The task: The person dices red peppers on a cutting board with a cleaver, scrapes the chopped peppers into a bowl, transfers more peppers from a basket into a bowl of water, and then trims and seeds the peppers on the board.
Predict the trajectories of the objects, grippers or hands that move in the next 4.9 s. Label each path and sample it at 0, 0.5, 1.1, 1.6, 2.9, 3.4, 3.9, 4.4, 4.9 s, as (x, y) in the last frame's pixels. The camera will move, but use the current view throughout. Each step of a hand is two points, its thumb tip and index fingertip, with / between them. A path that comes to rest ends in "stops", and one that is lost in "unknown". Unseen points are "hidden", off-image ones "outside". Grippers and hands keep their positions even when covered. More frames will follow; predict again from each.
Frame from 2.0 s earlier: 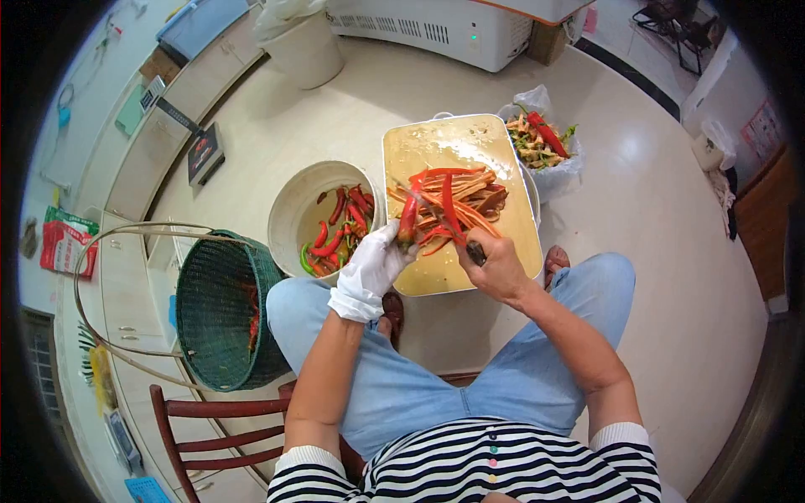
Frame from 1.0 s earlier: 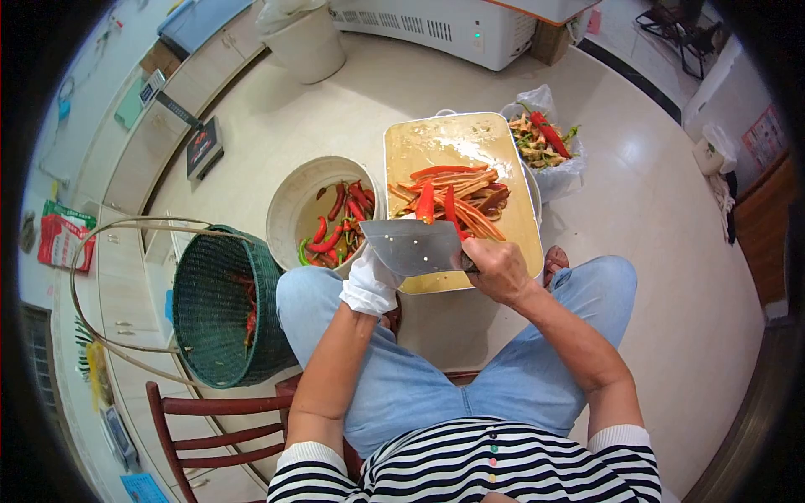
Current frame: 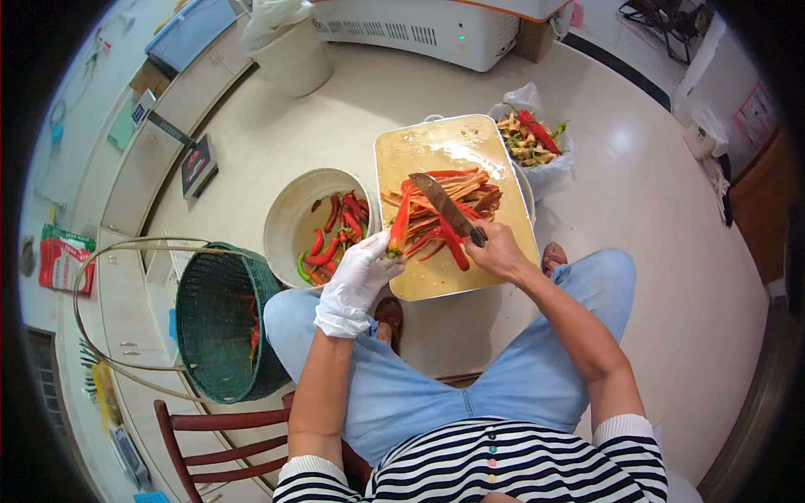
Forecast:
steel cleaver with dark handle: (447, 207) (411, 260) (436, 216) (444, 224) (431, 224) (443, 218) (415, 248) (411, 265) (418, 248)
red pepper with green stem: (400, 224) (412, 208) (417, 222) (399, 217) (407, 228) (404, 234) (393, 201) (408, 209) (406, 210)
left hand: (384, 234)/(399, 234) (386, 237)/(403, 226) (401, 229)/(408, 224) (389, 229)/(397, 224) (393, 227)/(401, 221) (390, 241)/(397, 244) (401, 234)/(406, 234) (397, 220)/(412, 227) (392, 236)/(398, 226)
right hand: (467, 241)/(470, 236) (451, 268)/(463, 264) (469, 244)/(476, 236) (456, 247)/(463, 243) (462, 250)/(466, 241) (463, 243)/(468, 239) (452, 262)/(462, 260) (452, 271)/(461, 267) (458, 258)/(465, 254)

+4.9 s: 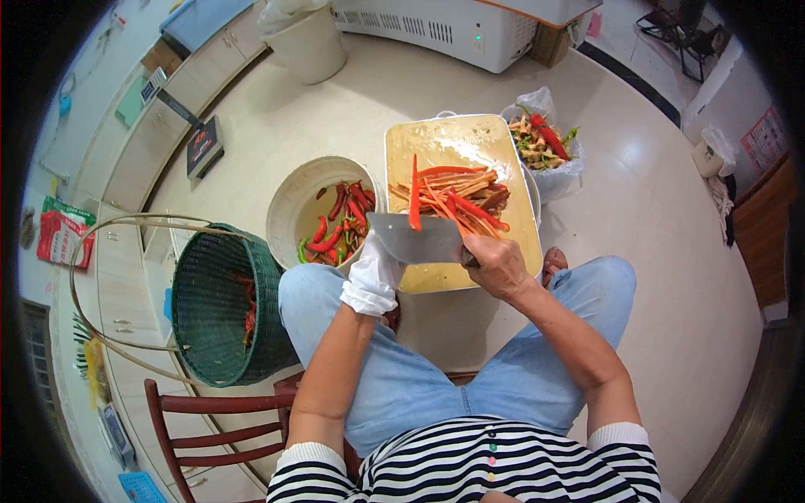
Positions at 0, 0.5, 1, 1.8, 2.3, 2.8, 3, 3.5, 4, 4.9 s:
steel cleaver with dark handle: (425, 240) (453, 216) (488, 192) (578, 172) (568, 170) (560, 170) (544, 183) (536, 198) (522, 198) (510, 197)
red pepper with green stem: (415, 201) (414, 223) (419, 192) hidden hidden hidden hidden hidden hidden hidden
left hand: (400, 226)/(407, 217) (403, 219)/(411, 232) (409, 187)/(417, 202) (442, 182)/(431, 178) (464, 232)/(478, 200) (470, 239)/(466, 214) (477, 241)/(468, 187) (475, 230)/(465, 161) (475, 236)/(458, 170) (476, 229)/(453, 178)
right hand: (464, 253)/(472, 250) (469, 248)/(477, 242) (489, 227)/(488, 231) (567, 201)/(566, 212) (557, 200)/(557, 208) (550, 203)/(551, 208) (541, 214)/(544, 221) (530, 225)/(536, 235) (517, 229)/(525, 237) (521, 234)/(526, 242)

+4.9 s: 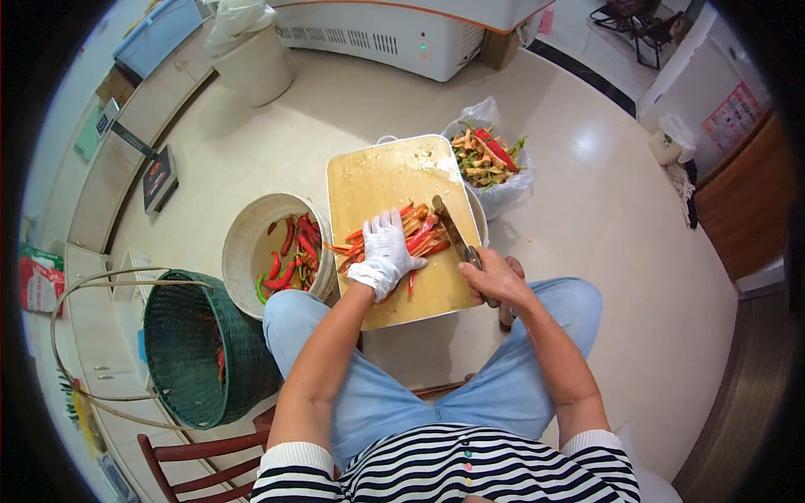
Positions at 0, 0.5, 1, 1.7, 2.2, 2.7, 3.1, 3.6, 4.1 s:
steel cleaver with dark handle: (452, 230) (443, 215) (443, 215) (438, 217) (444, 209) (434, 219) (436, 215) (430, 209) (434, 222)
right hand: (464, 267)/(471, 272) (460, 243)/(475, 238) (459, 243)/(471, 238) (454, 244)/(468, 237) (461, 237)/(475, 234) (449, 244)/(463, 238) (453, 244)/(469, 238) (444, 235)/(459, 229) (448, 248)/(463, 245)

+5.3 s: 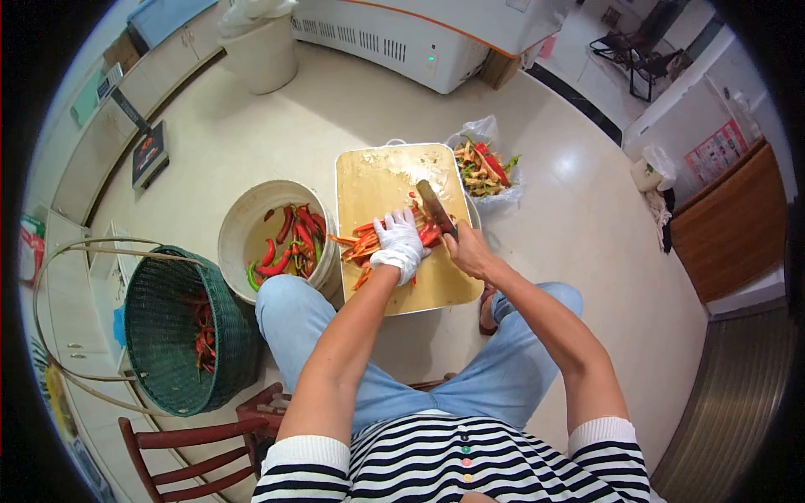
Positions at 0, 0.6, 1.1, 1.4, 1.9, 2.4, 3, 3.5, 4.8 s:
steel cleaver with dark handle: (436, 210) (445, 230) (441, 226) (441, 228) (432, 216) (436, 226) (434, 229) (422, 221) (429, 230)
right hand: (446, 236)/(458, 231) (458, 256)/(471, 251) (457, 254)/(471, 250) (455, 254)/(468, 251) (444, 242)/(456, 237) (449, 251)/(461, 249) (450, 254)/(464, 250) (434, 247)/(448, 240) (445, 258)/(460, 254)

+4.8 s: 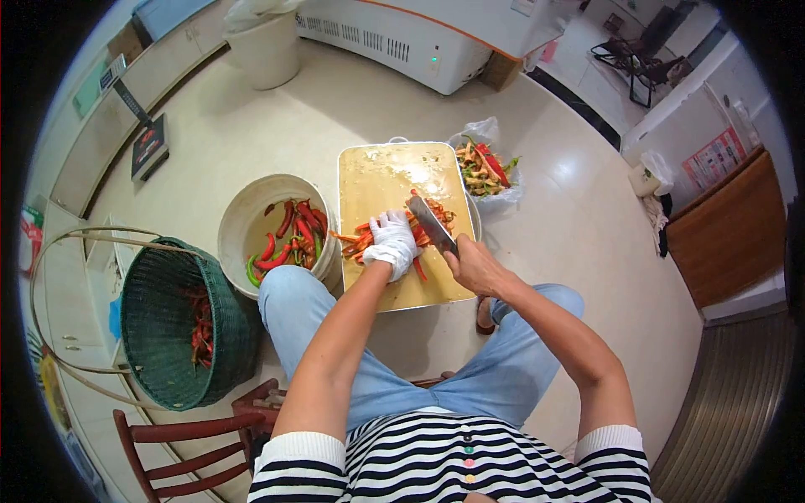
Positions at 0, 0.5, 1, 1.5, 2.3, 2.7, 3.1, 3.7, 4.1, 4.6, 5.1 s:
steel cleaver with dark handle: (431, 226) (421, 220) (432, 230) (420, 218) (424, 226) (415, 219) (418, 223) (420, 221) (442, 231) (436, 229) (431, 220)
left hand: (419, 251)/(400, 216) (417, 252)/(398, 217) (418, 251)/(398, 217) (417, 257)/(394, 214) (410, 253)/(392, 218) (413, 257)/(391, 217) (420, 268)/(391, 214) (416, 261)/(393, 215) stops
right hand: (447, 253)/(462, 250) (430, 246)/(444, 243) (446, 256)/(460, 254) (432, 245)/(444, 242) (438, 252)/(452, 250) (426, 244)/(439, 240) (427, 249)/(439, 245) (433, 246)/(442, 244) (457, 254)/(469, 249) (443, 258)/(456, 253) (437, 251)/(450, 248)

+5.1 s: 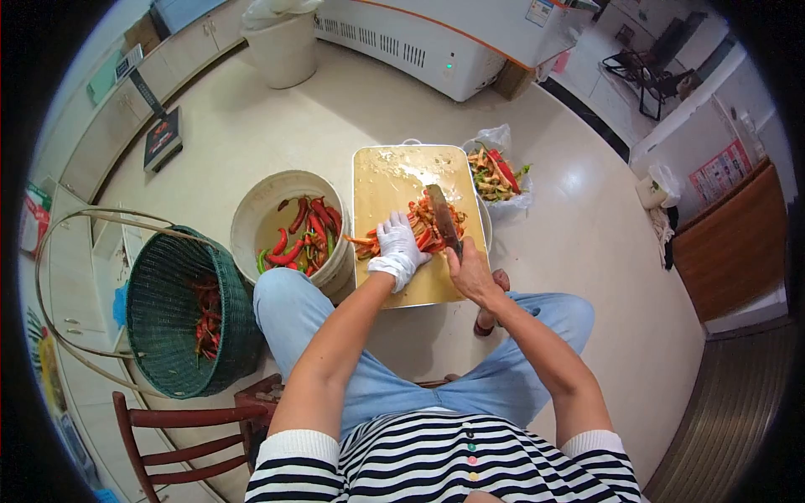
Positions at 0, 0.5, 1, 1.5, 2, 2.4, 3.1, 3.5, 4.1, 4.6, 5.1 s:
steel cleaver with dark handle: (444, 220) (440, 235) (421, 220) (435, 234) (423, 223) (427, 226) (418, 221) (426, 237) (425, 216) (430, 227) (416, 217)
right hand: (449, 250)/(462, 248) (456, 264)/(469, 259) (433, 247)/(446, 243) (450, 260)/(463, 256) (435, 248)/(446, 243) (443, 254)/(456, 250) (428, 246)/(441, 241) (441, 261)/(455, 258) (436, 244)/(450, 242) (446, 253)/(461, 250) (427, 243)/(440, 241)

